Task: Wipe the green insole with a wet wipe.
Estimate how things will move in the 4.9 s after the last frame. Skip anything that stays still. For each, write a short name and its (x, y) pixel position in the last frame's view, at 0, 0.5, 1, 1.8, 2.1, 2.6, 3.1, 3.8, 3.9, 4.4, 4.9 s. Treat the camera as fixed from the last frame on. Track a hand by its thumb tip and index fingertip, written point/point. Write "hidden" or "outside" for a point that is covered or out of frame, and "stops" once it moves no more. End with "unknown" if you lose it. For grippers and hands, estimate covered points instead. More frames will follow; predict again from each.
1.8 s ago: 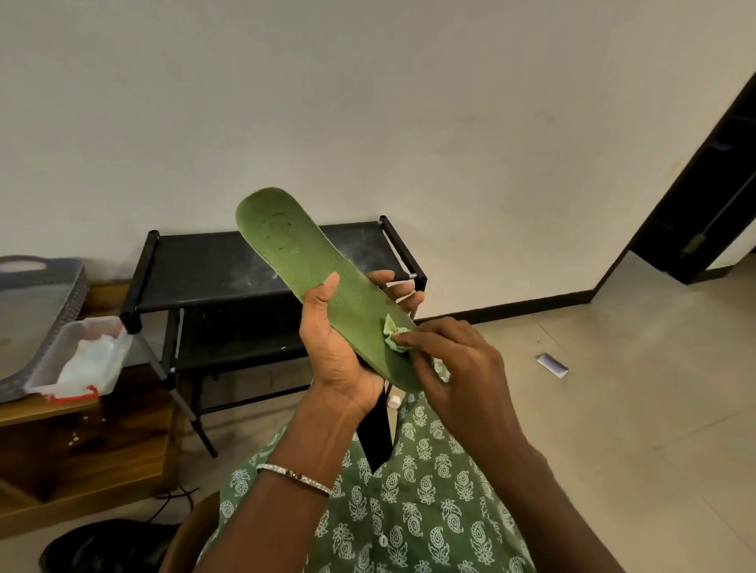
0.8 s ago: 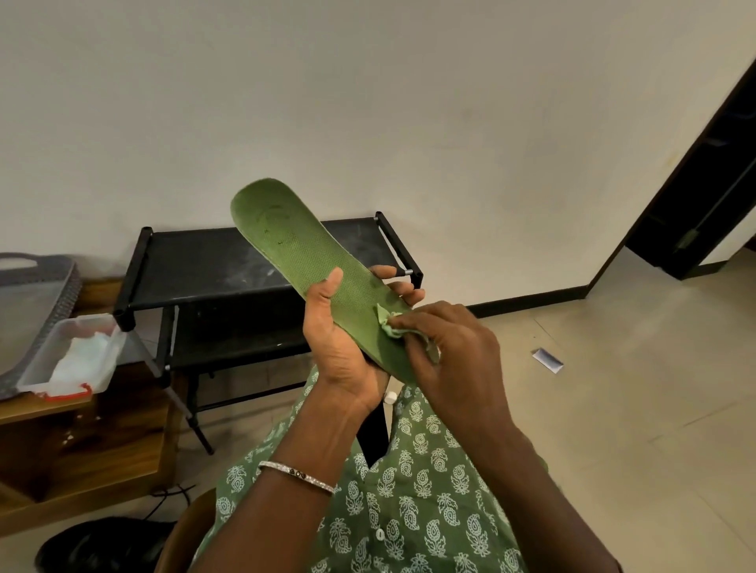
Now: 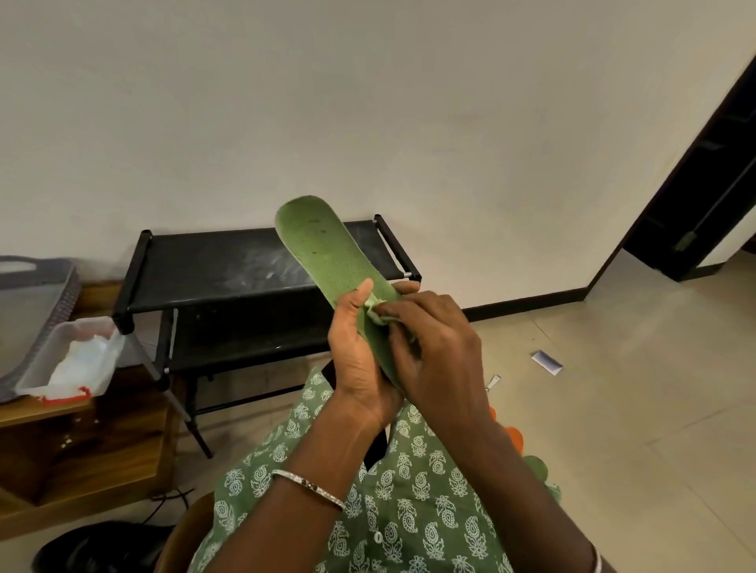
green insole: (348, 281) (348, 281) (350, 287) (384, 315) (356, 297) (330, 299) (339, 299) (395, 313) (400, 312) (408, 317) (387, 306)
light green wet wipe: (376, 311) (385, 322) (386, 314) (389, 284) (366, 334) (388, 370) (357, 351) (373, 245) (379, 224) (390, 227) (372, 318)
left hand: (373, 282)/(417, 290) (348, 273)/(405, 282) (333, 271)/(396, 272) (365, 280)/(415, 288) (333, 274)/(401, 277) (288, 274)/(365, 260) (310, 270)/(375, 263) (371, 277)/(430, 281) (370, 275)/(432, 280) (373, 274)/(446, 288) (341, 269)/(421, 294)
right hand: (394, 323)/(385, 308) (403, 341)/(394, 325) (400, 330)/(396, 312) (401, 304)/(394, 286) (383, 356)/(365, 335) (403, 391)/(390, 372) (373, 368)/(358, 351) (388, 265)/(381, 247) (398, 245)/(392, 227) (416, 245)/(403, 228) (392, 336)/(381, 318)

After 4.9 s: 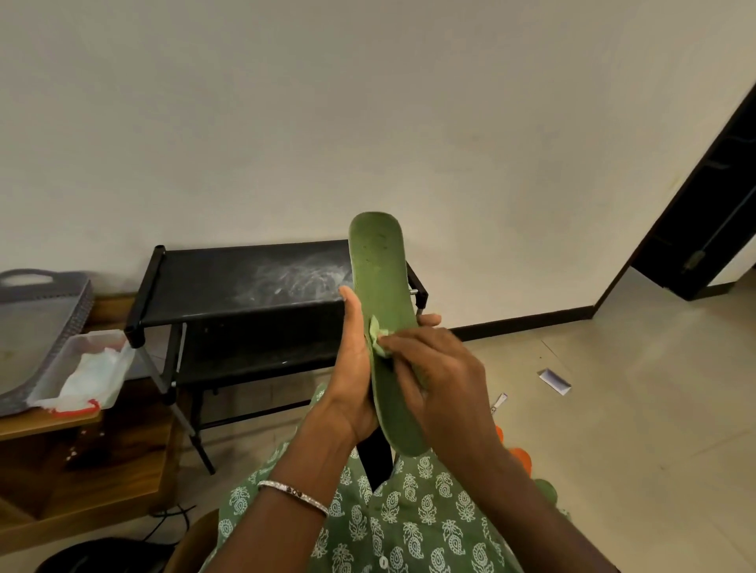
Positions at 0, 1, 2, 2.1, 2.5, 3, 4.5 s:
green insole: (392, 325) (366, 318) (364, 319) (355, 318) (327, 313) (413, 307) (568, 503)
light green wet wipe: (378, 337) (357, 370) (387, 348) (380, 353) (405, 391) (507, 337) (627, 522)
left hand: (348, 289)/(426, 313) (326, 290)/(410, 307) (326, 285)/(410, 303) (315, 288)/(396, 299) (283, 290)/(351, 277) (389, 291)/(382, 290) (550, 516)/(548, 511)
right hand: (397, 355)/(387, 338) (375, 386)/(363, 371) (407, 360)/(396, 344) (399, 367)/(390, 351) (416, 406)/(409, 388) (512, 344)/(512, 327) (630, 533)/(631, 517)

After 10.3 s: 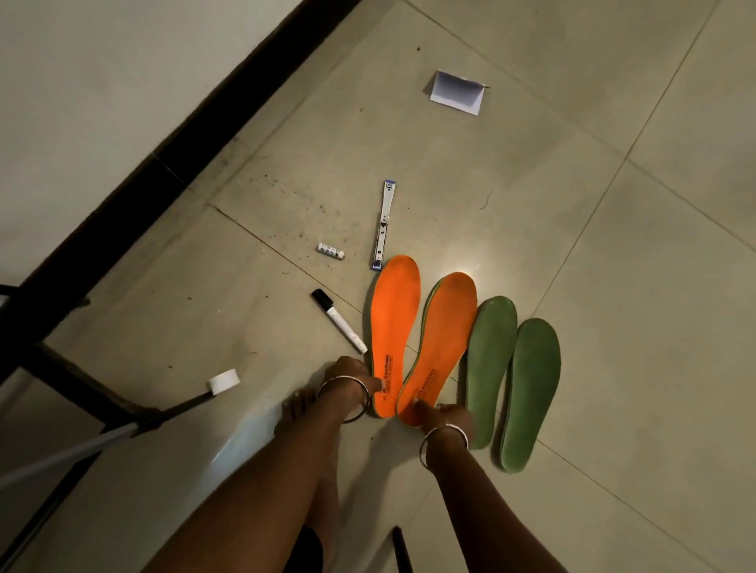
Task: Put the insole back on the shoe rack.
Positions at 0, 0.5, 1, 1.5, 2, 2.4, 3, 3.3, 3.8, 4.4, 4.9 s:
orange insole: (392, 333) (375, 325) (208, 461) hidden hidden outside outside outside outside stops
orange insole: (439, 346) (429, 336) (342, 432) hidden hidden hidden outside outside outside stops
left hand: (386, 385)/(374, 386) (356, 349)/(347, 357) outside unknown
right hand: (408, 396)/(424, 412) (409, 384)/(424, 383) (333, 527)/(333, 530) unknown

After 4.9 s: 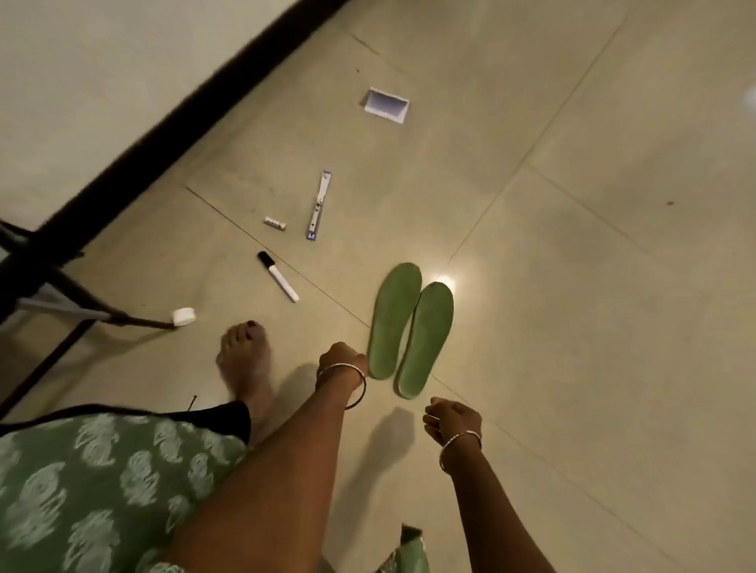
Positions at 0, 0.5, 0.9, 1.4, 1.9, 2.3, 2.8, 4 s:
green insole: (426, 338) (424, 331) (419, 327) (393, 319) (327, 299) (197, 344) outside outside
green insole: (393, 319) (393, 319) (390, 301) (340, 290) (259, 288) outside hidden outside
left hand: (357, 360)/(355, 365) (374, 376)/(367, 387) (377, 362)/(374, 368) (335, 346)/(330, 353) (269, 329)/(269, 343) outside unknown
right hand: (435, 413)/(430, 407) (402, 377)/(421, 392) (394, 373)/(404, 384) (373, 358)/(381, 357) (333, 338)/(339, 336) (221, 399)/(226, 430) unknown

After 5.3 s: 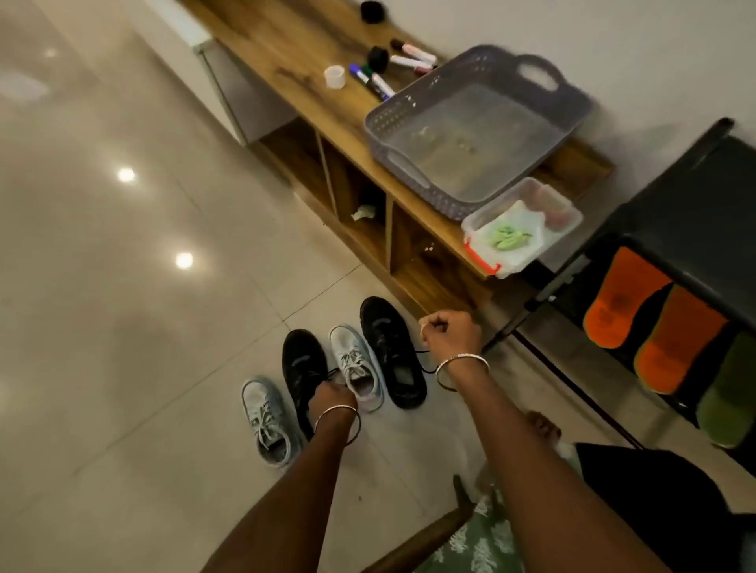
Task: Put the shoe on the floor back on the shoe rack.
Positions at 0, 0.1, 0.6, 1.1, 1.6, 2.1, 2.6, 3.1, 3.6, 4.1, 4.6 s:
black sneaker: (305, 372) (305, 372) (305, 372) (301, 376) (245, 342) (201, 335) (291, 331) (342, 359) (345, 358) (352, 377) (369, 418)
black sneaker: (392, 352) (392, 352) (392, 352) (392, 352) (392, 352) (392, 352) (392, 352) (388, 348) (387, 350) (399, 357) (421, 360)
white and light blue sneaker: (356, 366) (356, 366) (356, 366) (352, 363) (329, 374) (296, 401) stops
left hand: (339, 388)/(340, 399) (329, 399)/(330, 408) (328, 436)/(311, 427) (331, 431)/(322, 436) (263, 401)/(255, 409) (221, 377)/(215, 382) (319, 369)/(313, 379) (377, 398)/(368, 409) (369, 411)/(366, 410) (362, 396)/(343, 383) (368, 417)/(343, 388)
right hand: (424, 330)/(417, 333) (406, 352)/(397, 355) (364, 384)/(361, 387) (369, 407)/(367, 398) (336, 407)/(340, 405) (320, 443)/(313, 427) (372, 367)/(362, 364) (404, 383)/(404, 372) (398, 394)/(407, 386) (398, 367)/(409, 358) (423, 384)/(444, 366)

